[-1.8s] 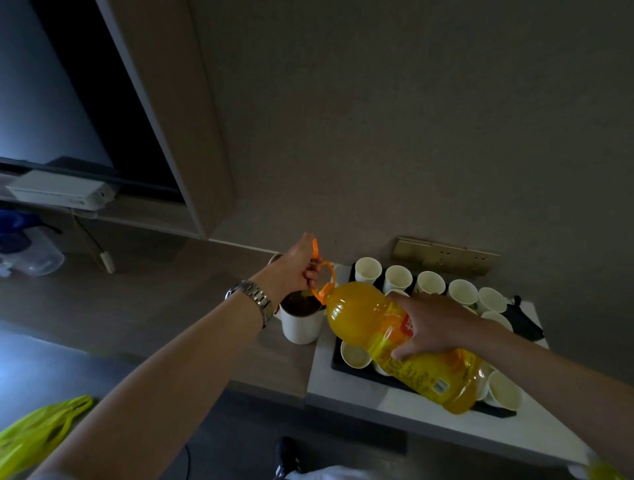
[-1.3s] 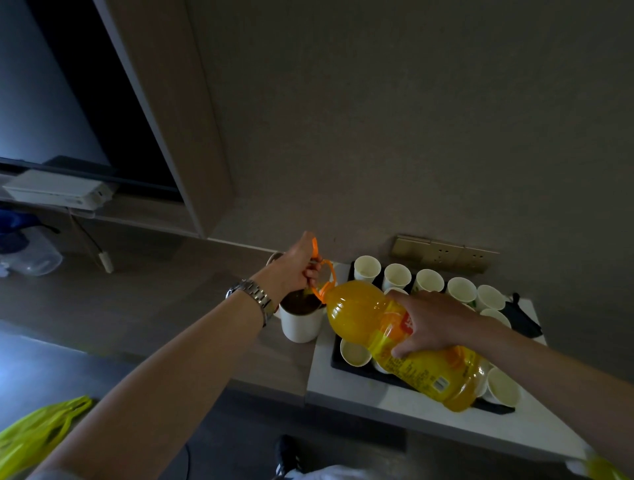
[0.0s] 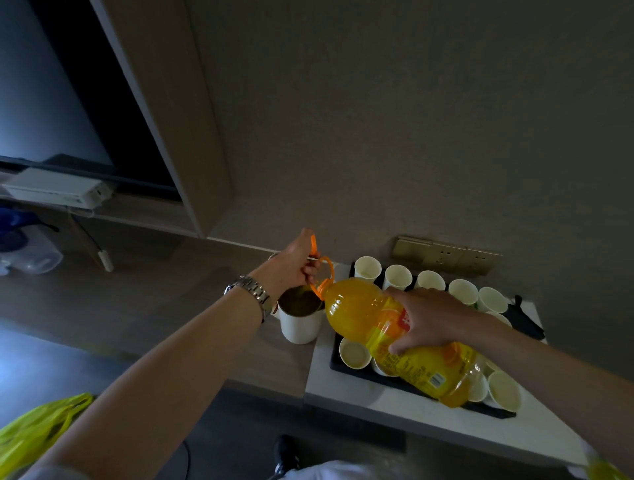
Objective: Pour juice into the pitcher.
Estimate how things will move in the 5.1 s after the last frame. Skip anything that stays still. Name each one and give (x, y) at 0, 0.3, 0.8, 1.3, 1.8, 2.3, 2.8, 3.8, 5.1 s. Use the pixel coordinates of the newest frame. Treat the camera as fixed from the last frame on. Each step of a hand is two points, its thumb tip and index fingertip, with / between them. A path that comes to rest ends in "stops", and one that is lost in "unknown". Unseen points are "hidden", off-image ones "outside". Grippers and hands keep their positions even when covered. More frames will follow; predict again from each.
orange juice bottle: (398, 338) (397, 339) (397, 338) (397, 338) (393, 328) (383, 293) (360, 223) (319, 234) (322, 255)
orange bottle cap: (313, 243) (312, 244) (310, 244) (311, 243) (310, 229) (312, 174) (335, 89) (326, 151) (322, 198)
left hand: (312, 236)/(316, 256) (309, 237)/(314, 255) (307, 237)/(313, 255) (308, 237)/(314, 255) (309, 223)/(311, 241) (312, 163)/(315, 187) (324, 57)/(338, 103) (340, 132)/(337, 165) (326, 206)/(323, 188)
right hand: (388, 353)/(381, 291) (387, 354)/(379, 290) (386, 352)/(378, 289) (387, 353)/(379, 290) (384, 345)/(378, 281) (374, 312)/(374, 250) (352, 248)/(372, 197) (312, 233)/(338, 200) (302, 231)/(322, 224)

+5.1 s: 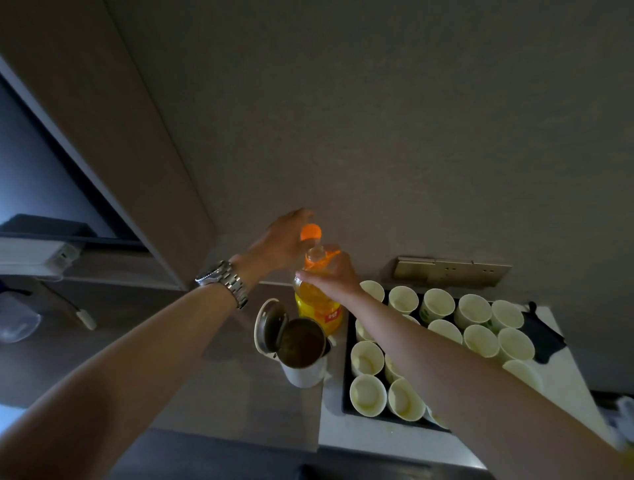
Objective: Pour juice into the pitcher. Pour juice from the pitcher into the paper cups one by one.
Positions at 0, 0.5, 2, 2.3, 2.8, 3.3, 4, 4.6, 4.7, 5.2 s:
orange bottle cap: (310, 233) (318, 248) stops
white lidded pitcher: (302, 352) (302, 352) (302, 352) (295, 353) (299, 356) (302, 351) (290, 359) stops
left hand: (316, 242)/(311, 221) (316, 260)/(317, 248) (273, 290)/(266, 306) (279, 306)/(272, 318) (293, 335)/(290, 315) (304, 340)/(289, 322) (299, 339)/(278, 338) (281, 350)/(278, 378) (271, 353)/(276, 373) (303, 406)/(274, 345)
right hand: (293, 272)/(314, 256) (293, 270)/(309, 264) (303, 312)/(338, 289) (291, 315)/(288, 323) (301, 330)/(307, 346) (310, 347)/(329, 334) (323, 368)/(321, 368) (286, 404)/(296, 398) (288, 403)/(298, 395) (287, 409)/(292, 404)

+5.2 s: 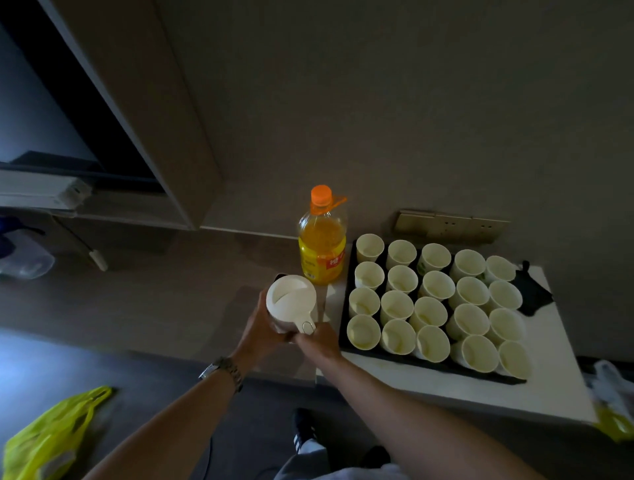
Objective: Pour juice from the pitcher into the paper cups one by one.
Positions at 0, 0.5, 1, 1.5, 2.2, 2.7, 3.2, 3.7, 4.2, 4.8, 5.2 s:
white lidded pitcher: (292, 306) (295, 301) (358, 334) (371, 378) (441, 407) (489, 420) (518, 432) (513, 427) (494, 421) (466, 418) (441, 415)
left hand: (304, 338)/(278, 285) (309, 332)/(277, 283) (375, 371)/(331, 308) (368, 408)/(331, 347) (391, 357)/(403, 323) (473, 374)/(503, 344) (494, 385)/(527, 364) (479, 373)/(506, 353) (437, 352)/(435, 320) (407, 360)/(390, 309) (378, 356)/(356, 317)
right hand: (289, 339)/(293, 335) (297, 335)/(307, 343) (371, 363)/(378, 369) (385, 411)/(403, 434) (452, 456)/(462, 474) outside (531, 479)/outside (526, 475)/(540, 475) (508, 476)/outside (486, 475)/(488, 468) (453, 460)/(466, 472)

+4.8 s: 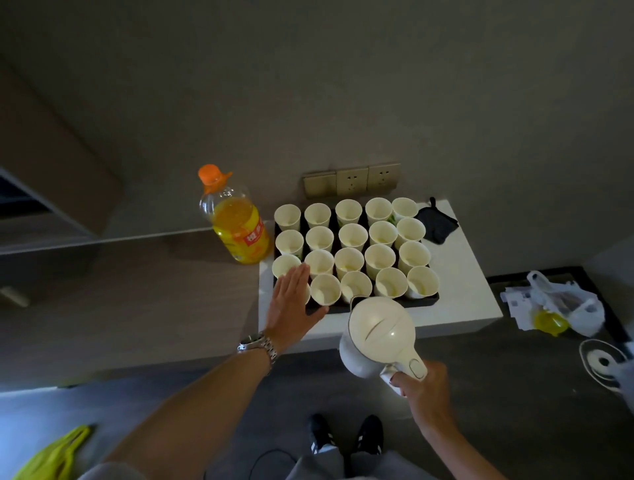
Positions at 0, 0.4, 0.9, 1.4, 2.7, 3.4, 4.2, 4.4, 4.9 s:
white lidded pitcher: (377, 338) (355, 342) (353, 346) (344, 334) (320, 297) (323, 296) (319, 290) (317, 288) (333, 288)
white paper cup: (301, 295) (301, 295) (288, 289) (273, 290) (253, 290) (256, 290) (254, 289) (257, 287) (263, 290)
left hand: (328, 306)/(305, 265) (306, 311)/(280, 282) (304, 302)/(282, 282) (292, 303)/(268, 277) (284, 299)/(257, 266) (285, 299)/(261, 268) (285, 296)/(263, 268) (286, 294)/(265, 270) (290, 298)/(269, 275)
right hand: (387, 376)/(394, 371) (363, 373)/(373, 379) (366, 381)/(371, 381) (357, 362)/(369, 371) (337, 304)/(355, 296) (341, 297)/(359, 290) (338, 301)/(360, 296) (339, 306)/(357, 304) (352, 309)/(356, 298)

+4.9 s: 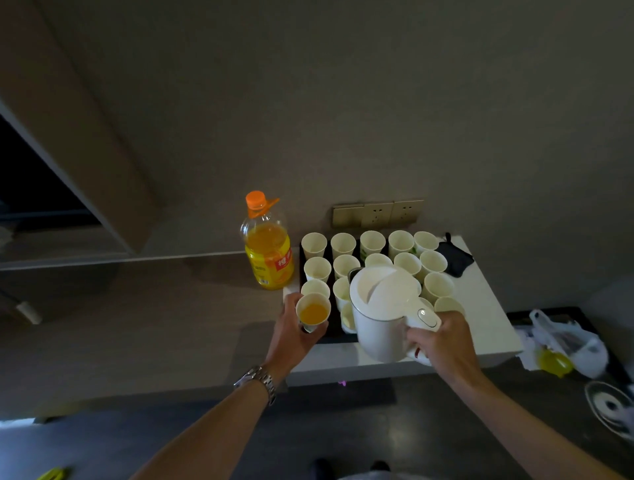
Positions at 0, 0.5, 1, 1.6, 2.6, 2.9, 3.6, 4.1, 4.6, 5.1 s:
white lidded pitcher: (384, 311) (390, 316) (394, 320) (400, 324) (430, 335) (432, 336) (421, 330) (425, 322) stops
white paper cup: (348, 318) (348, 318) (348, 318) (348, 318) (348, 318) (348, 318) (350, 303) (354, 302) (355, 303) (355, 307)
left hand: (328, 323)/(307, 298) (328, 324)/(309, 301) (327, 330)/(309, 307) (339, 332)/(305, 295) (366, 336)/(344, 300) (364, 327)/(343, 295) (373, 317)/(348, 284) (378, 317)/(355, 282) (379, 320)/(354, 286) (378, 323)/(355, 291)
right hand: (403, 332)/(410, 321) (405, 336)/(419, 319) (411, 341)/(423, 329) (416, 347)/(426, 336) (448, 361)/(458, 362) (449, 361)/(461, 365) (439, 353)/(451, 348) (443, 338)/(461, 334) (450, 332)/(469, 322) (448, 330)/(467, 322)

